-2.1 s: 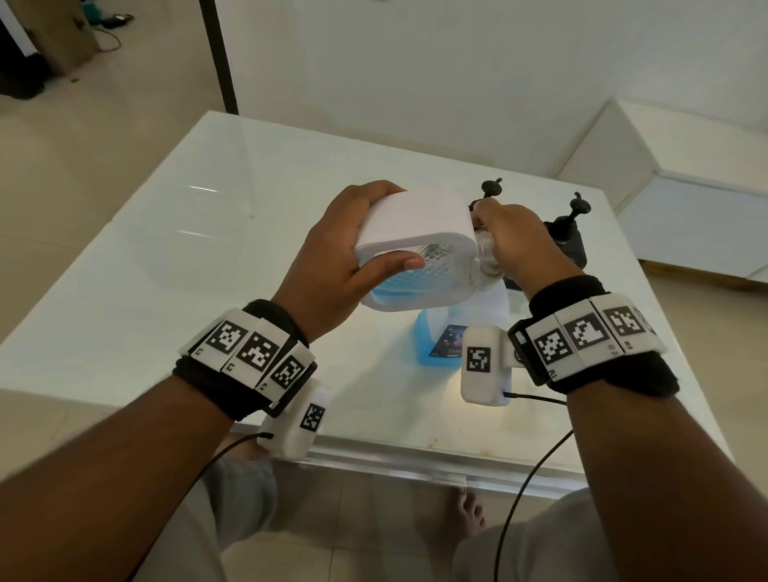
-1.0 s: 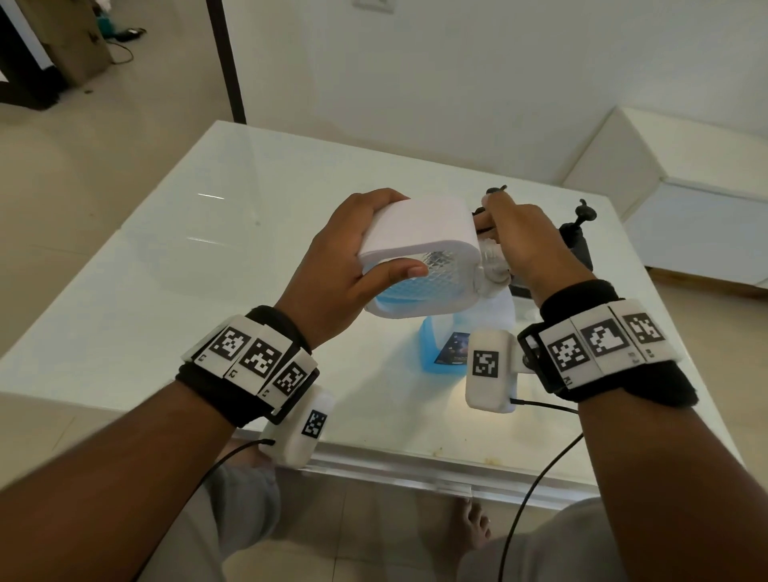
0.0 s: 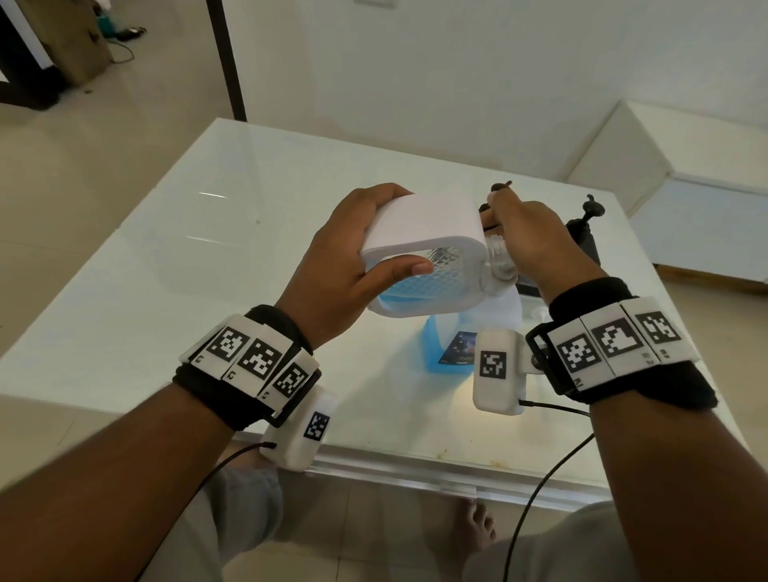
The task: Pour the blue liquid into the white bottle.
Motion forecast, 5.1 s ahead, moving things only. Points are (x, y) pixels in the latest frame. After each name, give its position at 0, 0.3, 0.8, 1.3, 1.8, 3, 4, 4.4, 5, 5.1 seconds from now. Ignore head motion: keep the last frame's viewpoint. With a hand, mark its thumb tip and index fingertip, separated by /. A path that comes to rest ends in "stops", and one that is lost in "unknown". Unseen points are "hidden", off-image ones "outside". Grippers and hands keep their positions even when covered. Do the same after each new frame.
right hand: (495, 196)/(469, 230) (494, 210)/(481, 234) (496, 196)/(471, 229) (492, 189)/(469, 226) (493, 213)/(490, 236) (497, 195)/(475, 227) (496, 211)/(469, 233) (495, 188)/(470, 218) stops

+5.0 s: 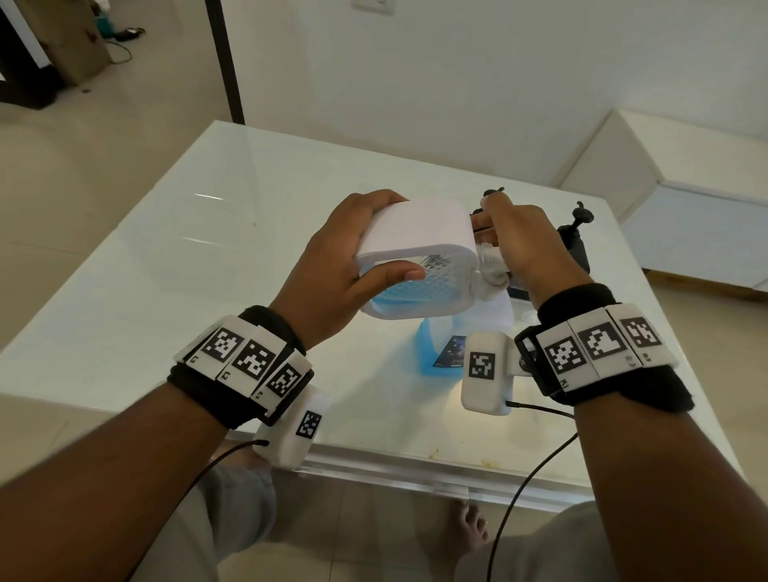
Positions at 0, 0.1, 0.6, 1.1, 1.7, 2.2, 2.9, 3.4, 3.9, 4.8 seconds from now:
left hand: (416, 261)/(399, 201) (415, 259)/(399, 200) (418, 258)/(399, 198) (415, 257)/(396, 199) (414, 258)/(396, 201) (402, 239)/(394, 198) (389, 235)/(391, 201) (398, 239)/(395, 202) stops
right hand: (486, 200)/(464, 227) (483, 199)/(464, 226) (494, 226)/(482, 242) (485, 203)/(460, 234) (482, 201)/(456, 235) (492, 223)/(469, 239) (487, 209)/(464, 240) (487, 202)/(460, 231) (490, 221)/(464, 246) (488, 216)/(462, 244)

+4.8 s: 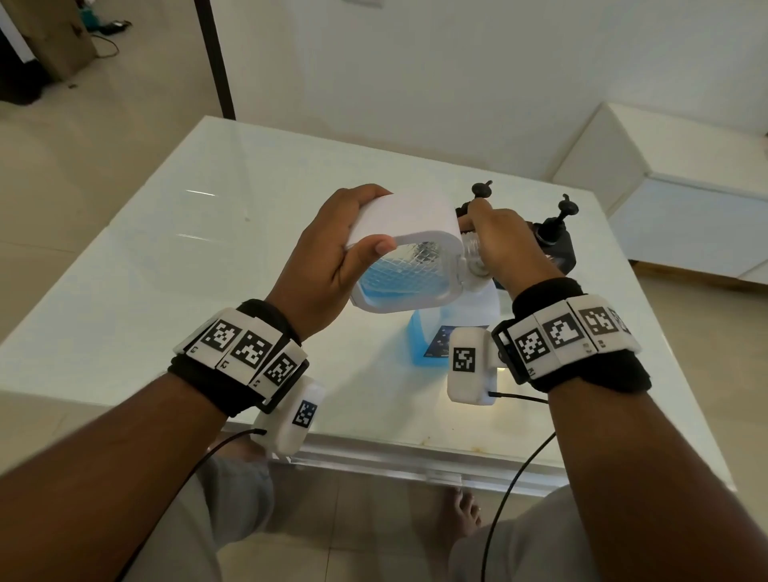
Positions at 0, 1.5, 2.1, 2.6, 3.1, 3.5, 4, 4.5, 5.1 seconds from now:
right hand: (475, 208)/(449, 236) (470, 219)/(448, 226) (477, 197)/(450, 215) (496, 174)/(482, 203) (485, 189)/(465, 214) (490, 189)/(473, 209) (482, 193)/(464, 208) (474, 191)/(449, 204) (476, 187)/(457, 202)

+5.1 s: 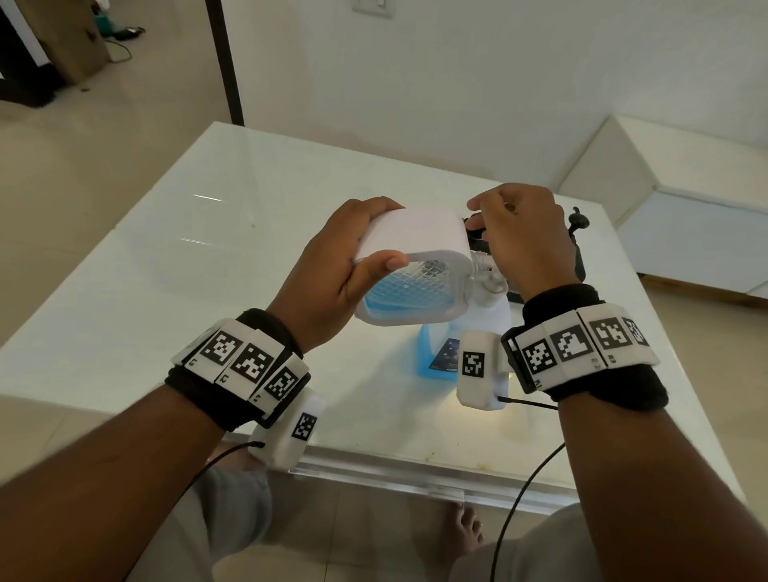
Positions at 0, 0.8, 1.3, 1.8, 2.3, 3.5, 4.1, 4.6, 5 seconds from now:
right hand: (487, 199)/(466, 214) (489, 198)/(472, 213) (498, 207)/(480, 225) (489, 203)/(474, 222) (476, 219)/(462, 242) (487, 208)/(465, 218) (474, 217)/(461, 236) (486, 211)/(467, 232) (494, 206)/(484, 233)

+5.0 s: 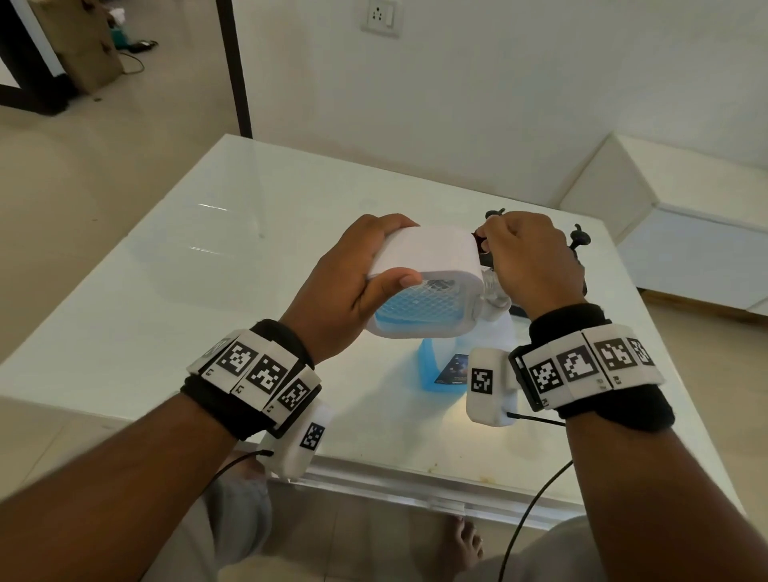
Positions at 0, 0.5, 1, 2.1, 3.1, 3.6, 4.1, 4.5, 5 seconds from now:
right hand: (499, 222)/(489, 249) (497, 206)/(491, 236) (503, 203)/(491, 232) (499, 234)/(481, 255) (498, 229)/(481, 243) (489, 239)/(467, 252) (488, 235)/(466, 251) (485, 240)/(462, 258) (484, 235)/(459, 251)

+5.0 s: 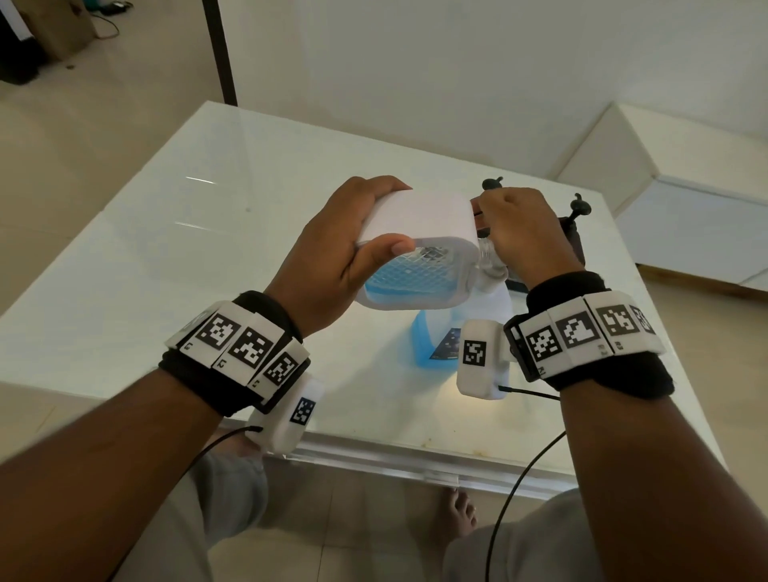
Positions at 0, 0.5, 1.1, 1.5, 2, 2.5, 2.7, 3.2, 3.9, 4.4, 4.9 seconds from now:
right hand: (480, 202)/(453, 220) (483, 188)/(472, 211) (482, 187)/(475, 218) (485, 191)/(464, 222) (488, 191)/(473, 214) (484, 199)/(464, 221) (494, 175)/(472, 200) (495, 145)/(469, 162) (492, 162)/(477, 187) (478, 184)/(463, 200) (490, 194)/(471, 205)

